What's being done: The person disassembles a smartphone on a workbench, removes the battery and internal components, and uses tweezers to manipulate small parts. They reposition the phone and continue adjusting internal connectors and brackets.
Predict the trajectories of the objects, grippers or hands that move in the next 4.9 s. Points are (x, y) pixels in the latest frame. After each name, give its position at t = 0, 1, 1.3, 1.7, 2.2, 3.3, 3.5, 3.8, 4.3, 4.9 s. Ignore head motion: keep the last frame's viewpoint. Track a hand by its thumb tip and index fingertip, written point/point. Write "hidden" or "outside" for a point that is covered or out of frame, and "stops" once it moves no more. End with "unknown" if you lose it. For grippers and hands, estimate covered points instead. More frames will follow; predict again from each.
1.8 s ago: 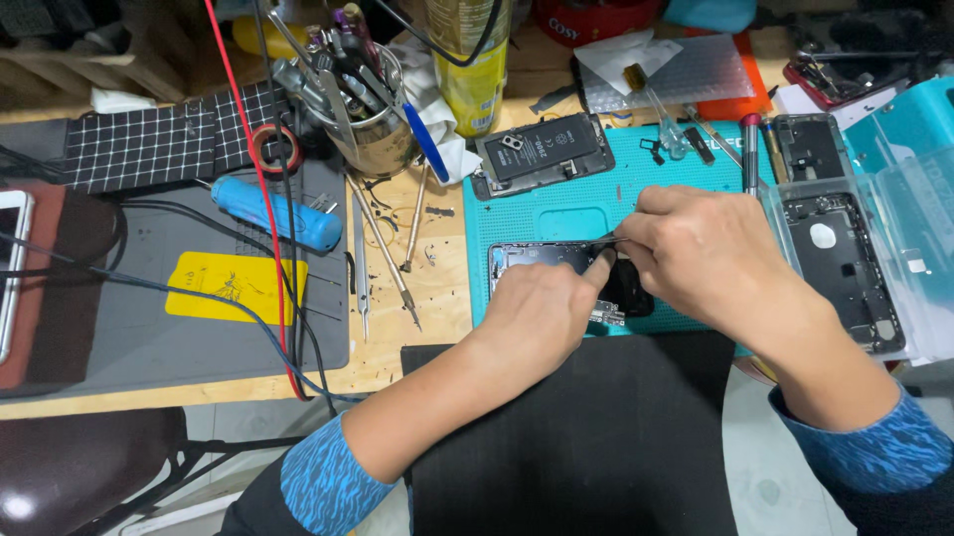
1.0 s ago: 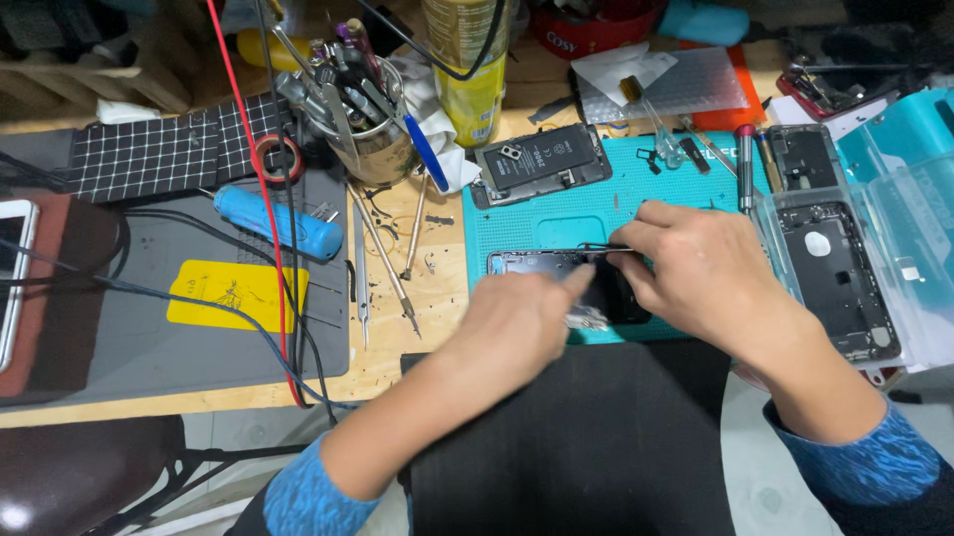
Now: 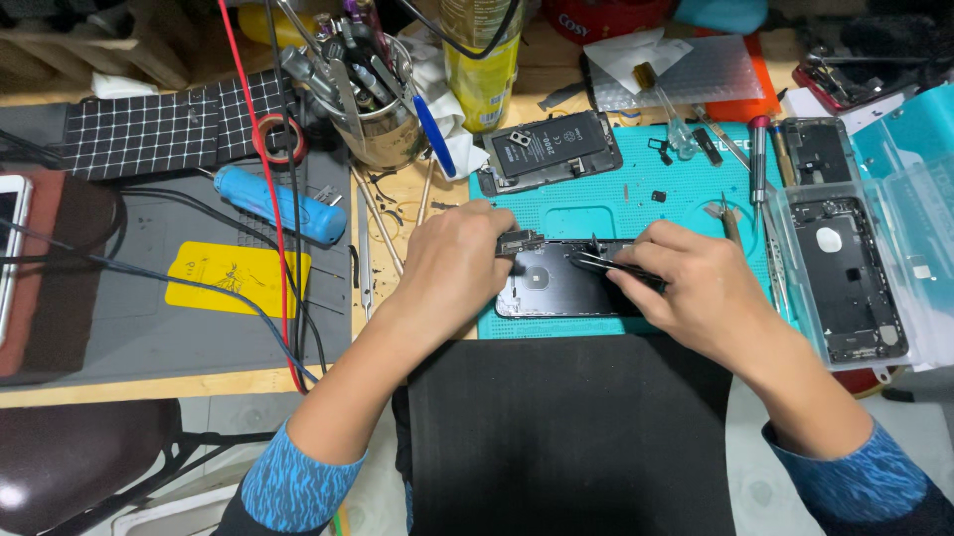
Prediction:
curved metal tweezers: (614, 266) (597, 274) (597, 267) (596, 262) (590, 255) (579, 242) (579, 242) (577, 240) (601, 213) (610, 227)
phone logic board: (520, 243) (519, 247) (520, 246) (515, 245) (514, 248) (514, 248) (514, 248) (511, 246) (496, 237) (500, 273)
left hand: (504, 261)/(503, 237) (504, 266)/(508, 241) (505, 266)/(507, 242) (501, 266)/(503, 242) (499, 267)/(503, 241) (501, 267)/(504, 241) (502, 268)/(503, 242) (499, 266)/(502, 239) (533, 244)/(517, 208) (573, 231)/(558, 204)
right hand: (616, 280)/(622, 265) (603, 283)/(608, 270) (604, 278)/(610, 268) (603, 275)/(607, 263) (601, 270)/(604, 251) (595, 249)/(588, 233) (598, 248)/(589, 232) (596, 246)/(587, 231) (609, 223)/(601, 217) (634, 226)/(619, 223)

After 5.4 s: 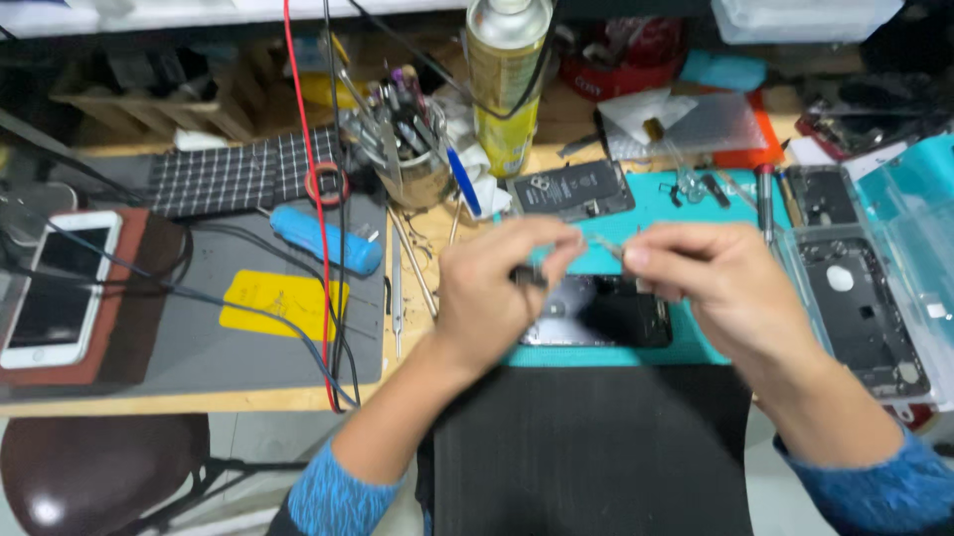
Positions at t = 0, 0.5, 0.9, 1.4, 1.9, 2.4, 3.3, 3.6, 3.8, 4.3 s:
curved metal tweezers: (622, 256) (627, 254) (641, 305) (634, 337) (667, 498) (654, 524) (663, 502) (651, 523) (647, 527) (639, 523)
phone logic board: (528, 277) (521, 241) (517, 260) (551, 334) (579, 380) (574, 371) stops
left hand: (572, 246)/(568, 229) (552, 238)/(543, 224) (548, 258)/(537, 244) (554, 337)/(570, 307) (587, 389)/(583, 367) stops
right hand: (636, 253)/(625, 249) (633, 262)/(632, 247) (646, 317)/(644, 298) (634, 357)/(631, 326) (675, 516)/(642, 485) (672, 526)/(649, 506) (680, 510)/(659, 488) (671, 523)/(655, 500) (665, 525)/(657, 504) (655, 521)/(663, 501)

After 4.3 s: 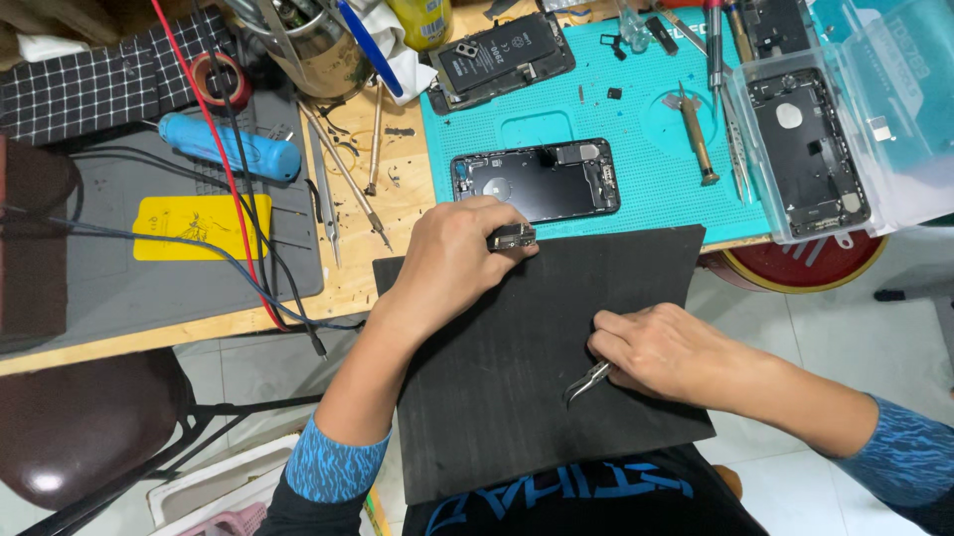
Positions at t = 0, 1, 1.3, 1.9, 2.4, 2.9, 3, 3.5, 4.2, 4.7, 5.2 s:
curved metal tweezers: (593, 375) (585, 51) (595, 47) (559, 79) (548, 87) (529, 94) (526, 98) (526, 113) (524, 124) (528, 118) (554, 124)
phone logic board: (511, 238) (463, 138) (485, 158) (442, 130) (450, 147) (463, 140) (463, 136) (459, 121) (463, 123) (449, 119) (462, 126)
left hand: (529, 247)/(517, 235) (519, 105)/(512, 77) (502, 109)/(500, 77) (476, 89)/(456, 80) (470, 108)/(462, 90) (478, 111)/(472, 90) (471, 120)/(473, 97) (480, 130)/(483, 119) (486, 140)/(481, 128) (484, 137)/(482, 130) (472, 143)/(483, 117)
right hand: (608, 372)/(615, 352) (540, 92)/(544, 108) (536, 90)/(533, 100) (570, 86)/(553, 79) (566, 112)/(563, 72) (554, 115)/(553, 83) (556, 114)/(550, 86) (583, 126)/(548, 88) (581, 144)/(549, 104) (565, 128)/(551, 103) (565, 133)/(563, 135)

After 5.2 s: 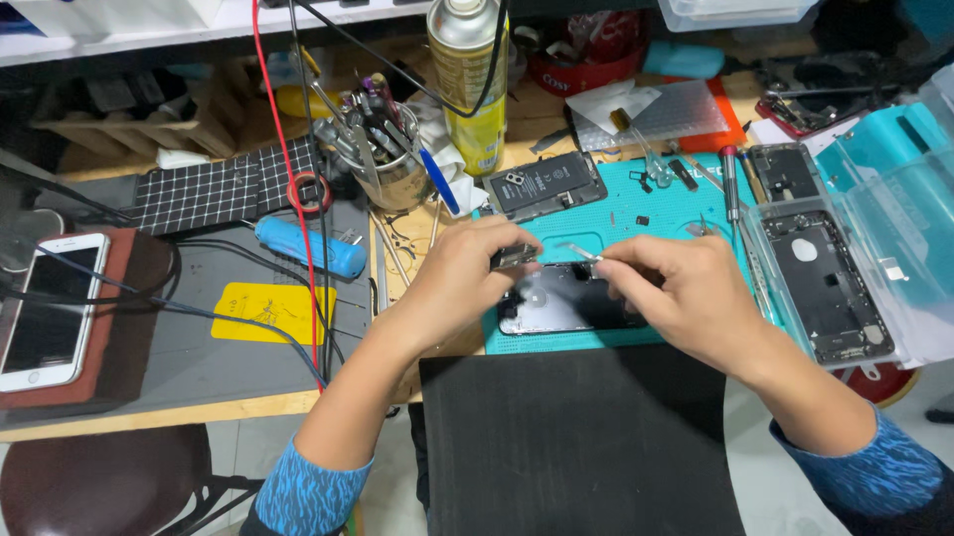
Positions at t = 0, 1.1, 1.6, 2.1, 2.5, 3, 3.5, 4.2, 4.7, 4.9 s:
curved metal tweezers: (595, 259) (575, 282) stops
phone logic board: (514, 256) (544, 258) (544, 258) (543, 258) (543, 257) (545, 259) (546, 260) (546, 262) (554, 262) (560, 265)
left hand: (522, 270)/(532, 250) (540, 274)/(541, 253) (541, 274)/(540, 256) unknown
right hand: (604, 268)/(602, 268) (581, 288)/(589, 302) stops

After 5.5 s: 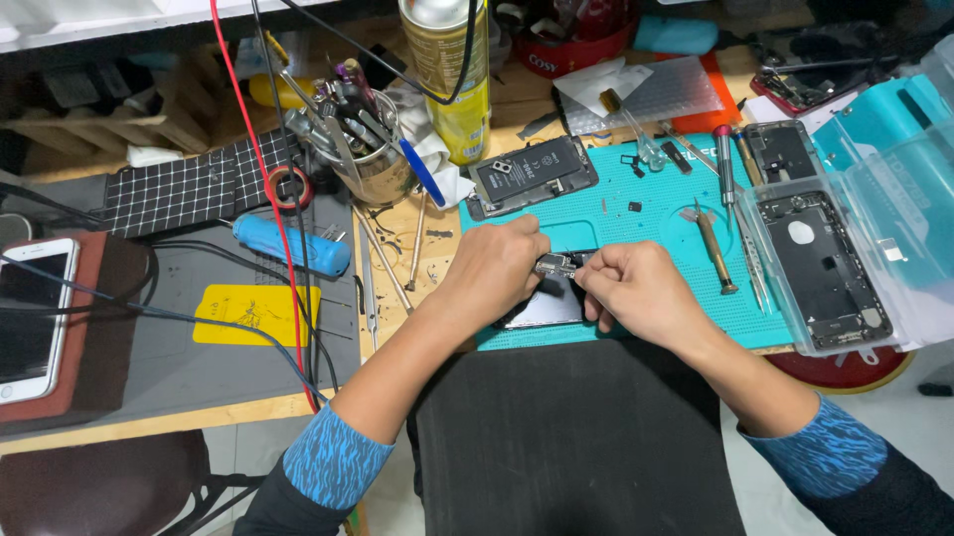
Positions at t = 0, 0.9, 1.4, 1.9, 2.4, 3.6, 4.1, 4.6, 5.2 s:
curved metal tweezers: (572, 275) (570, 272) (575, 268) (603, 268) (637, 260) (606, 273) (597, 267) (593, 270) (574, 265)
phone logic board: (555, 268) (551, 268) (546, 259) (519, 243) (509, 249) (573, 246) (593, 225) (586, 223) (511, 262)
left hand: (533, 270)/(533, 259) (536, 271)/(531, 259) (535, 267)/(531, 255) (505, 257)/(520, 235) (499, 260)/(512, 239) (552, 256)/(573, 237) (584, 249)/(594, 229) (578, 246)/(583, 230) (534, 268)/(523, 244)
right hand: (579, 273)/(582, 293) (577, 272)/(582, 293) (582, 272)/(585, 291) (615, 274)/(617, 288) (635, 271)/(640, 260) (606, 280)/(627, 282) (599, 280)/(627, 292) (597, 282)/(621, 291) (589, 273)/(584, 282)

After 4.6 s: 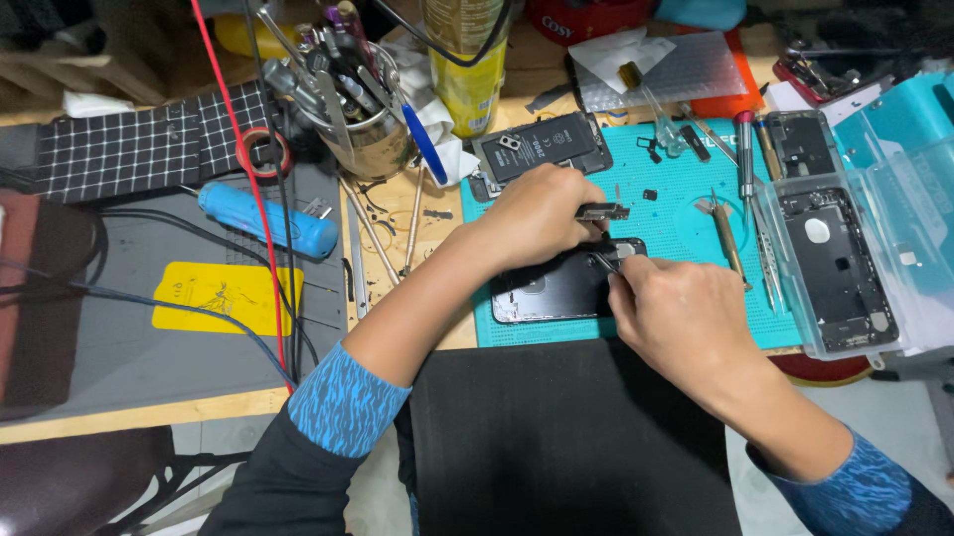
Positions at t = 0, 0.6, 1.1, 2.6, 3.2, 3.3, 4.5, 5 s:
curved metal tweezers: (608, 265) (587, 259) (584, 262) (587, 261) stops
phone logic board: (601, 213) (524, 254) (519, 260) (532, 239) (531, 239) (531, 238) (553, 242) (571, 253)
left hand: (591, 237)/(596, 221) (549, 261)/(539, 234) (554, 262)/(540, 243) (513, 251)/(524, 232) (512, 250)/(525, 235) (512, 250)/(526, 233) (544, 259)/(546, 237) (551, 263)/(544, 247)
right hand: (613, 278)/(637, 288) (604, 268)/(596, 277) (602, 271)/(594, 279) (598, 268)/(596, 281) stops

